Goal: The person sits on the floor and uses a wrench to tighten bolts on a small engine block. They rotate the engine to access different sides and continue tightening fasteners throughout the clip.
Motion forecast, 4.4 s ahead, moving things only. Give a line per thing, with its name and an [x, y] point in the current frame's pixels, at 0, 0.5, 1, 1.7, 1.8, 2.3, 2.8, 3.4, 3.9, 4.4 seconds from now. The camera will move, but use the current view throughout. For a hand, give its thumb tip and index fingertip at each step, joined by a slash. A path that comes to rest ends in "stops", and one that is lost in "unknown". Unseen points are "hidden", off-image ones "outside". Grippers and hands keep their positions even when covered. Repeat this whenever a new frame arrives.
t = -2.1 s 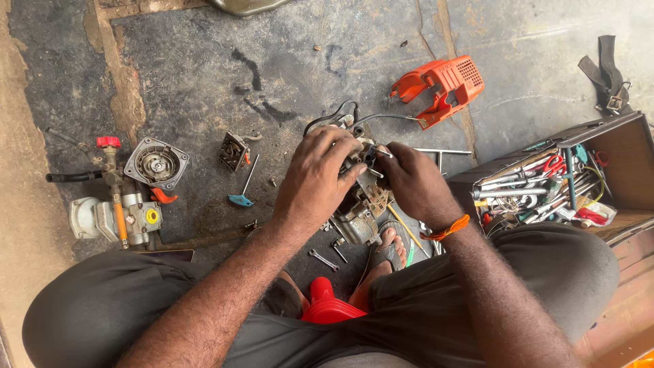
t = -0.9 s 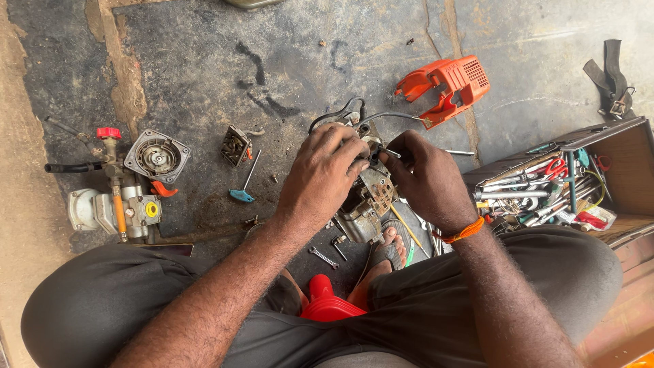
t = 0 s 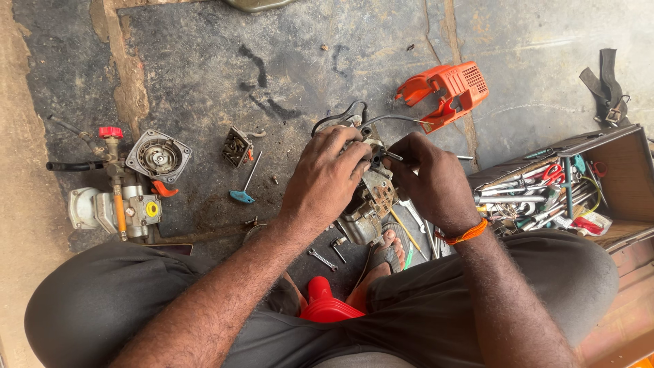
left hand: [367, 166]/[364, 149] [369, 171]/[363, 149] [368, 165]/[364, 149] [367, 166]/[366, 149] [368, 169]/[366, 142] [369, 178]/[374, 144] [366, 177]/[373, 141] [369, 174]/[368, 138] [353, 140]/[316, 96] [324, 113]/[299, 85]
right hand: [387, 163]/[394, 158] [391, 157]/[396, 158] [393, 154]/[390, 165] [387, 155]/[382, 168] [390, 158]/[393, 162] [387, 163]/[393, 150] [381, 160]/[396, 156] [395, 157]/[399, 158] [370, 238]/[388, 223] [312, 261]/[329, 256]

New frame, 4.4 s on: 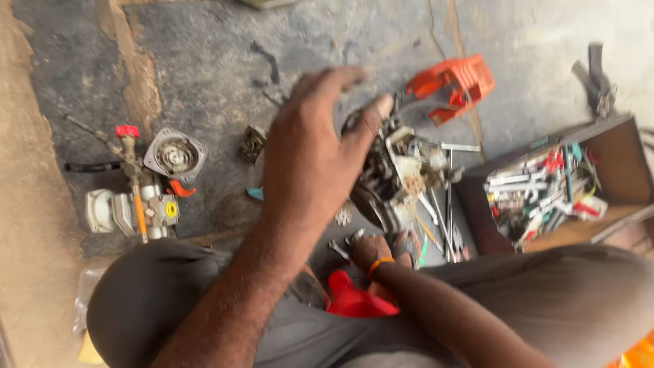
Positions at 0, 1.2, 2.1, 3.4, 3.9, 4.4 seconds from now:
small L-shaped hex key: hidden [393, 139] [419, 151] stops
left hand: [391, 98]/[361, 72] [439, 158]/[434, 163] [423, 140]/[415, 122] [418, 151]/[408, 133] stops
right hand: [336, 256]/[352, 250] [493, 170]/[486, 138] [464, 164]/[470, 153] [450, 165]/[447, 152] [451, 172]/[447, 159] [436, 177]/[447, 143]

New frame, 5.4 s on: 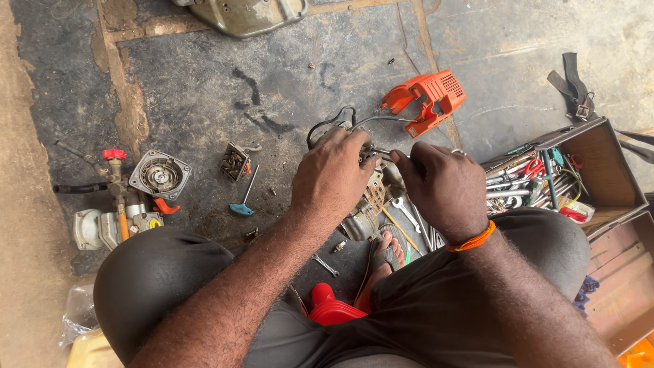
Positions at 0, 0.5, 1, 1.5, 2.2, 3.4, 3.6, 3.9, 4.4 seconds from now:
small L-shaped hex key: [383, 156] [389, 160] [387, 153] [408, 157] [385, 157] [388, 161] [389, 161] [385, 158] [382, 156]
left hand: [376, 160]/[361, 141] [369, 160]/[353, 145] [366, 160]/[348, 143] [368, 167]/[345, 140] [360, 176]/[342, 138] stops
right hand: [392, 157]/[421, 174] [393, 175]/[399, 162] [424, 154]/[413, 156] [418, 155]/[416, 151] [392, 164]/[386, 156] [376, 174]/[375, 171] [392, 173]/[389, 177] [395, 169]/[388, 158] [393, 160]/[383, 152]

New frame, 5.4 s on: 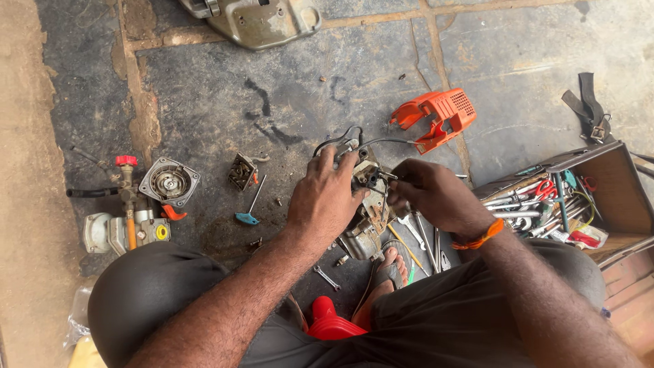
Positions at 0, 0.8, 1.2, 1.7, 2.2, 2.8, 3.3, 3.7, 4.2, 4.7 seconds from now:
left hand: [366, 196]/[348, 154] [363, 192]/[352, 155] [358, 182]/[352, 153] [342, 182]/[349, 151] [351, 180]/[348, 152] [339, 185]/[348, 153] [362, 192]/[351, 153] [371, 195]/[373, 160] [368, 193]/[373, 160] [369, 197]/[367, 154]
right hand: [395, 187]/[394, 188] [400, 193]/[399, 181] [401, 189]/[395, 178] [401, 181]/[391, 171] [400, 184]/[393, 174] [395, 178]/[389, 170] [394, 181]/[388, 175] [399, 187]/[395, 175] [398, 182]/[393, 173] [399, 177]/[394, 169]

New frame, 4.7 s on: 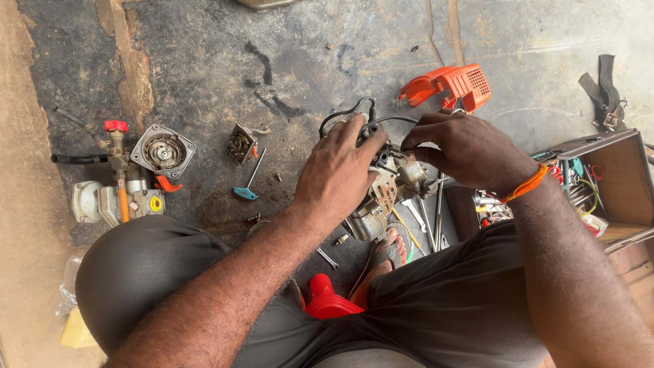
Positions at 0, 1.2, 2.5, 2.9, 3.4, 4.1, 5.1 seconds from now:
small L-shaped hex key: [403, 153] [395, 179] [403, 155] [403, 156] [401, 153] [399, 179] [406, 154]
left hand: [377, 176]/[378, 131] [372, 173]/[360, 113] [362, 174]/[338, 120] [362, 177]/[339, 122] [375, 176]/[359, 112] stops
right hand: [411, 156]/[405, 147] [403, 170]/[399, 171] [418, 159]/[406, 151] [416, 159]/[404, 151] [409, 155]/[402, 146] [402, 168]/[396, 172] [419, 163]/[414, 152]

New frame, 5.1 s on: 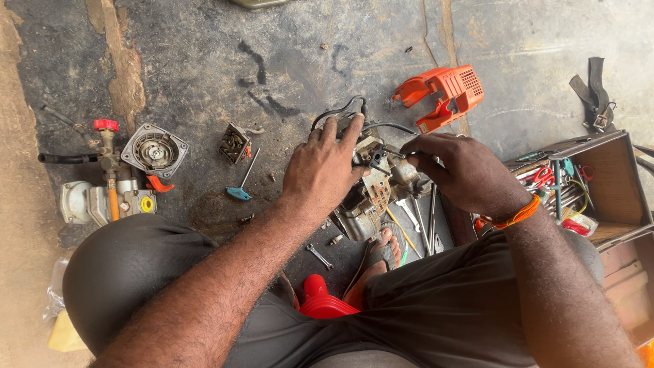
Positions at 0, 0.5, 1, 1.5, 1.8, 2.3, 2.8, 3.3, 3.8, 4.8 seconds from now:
small L-shaped hex key: [399, 154] [397, 154] [392, 155] [393, 154] [394, 153] [391, 154] [395, 155] [391, 155] [393, 156] [384, 179]
right hand: [412, 164]/[407, 153] [408, 162]/[399, 152] [405, 161]/[398, 153] [405, 160]/[397, 152] [405, 164]/[399, 154] [403, 159]/[397, 149] [403, 162]/[399, 154] [406, 160]/[395, 149] [397, 169]/[399, 159] [390, 164]/[390, 164]

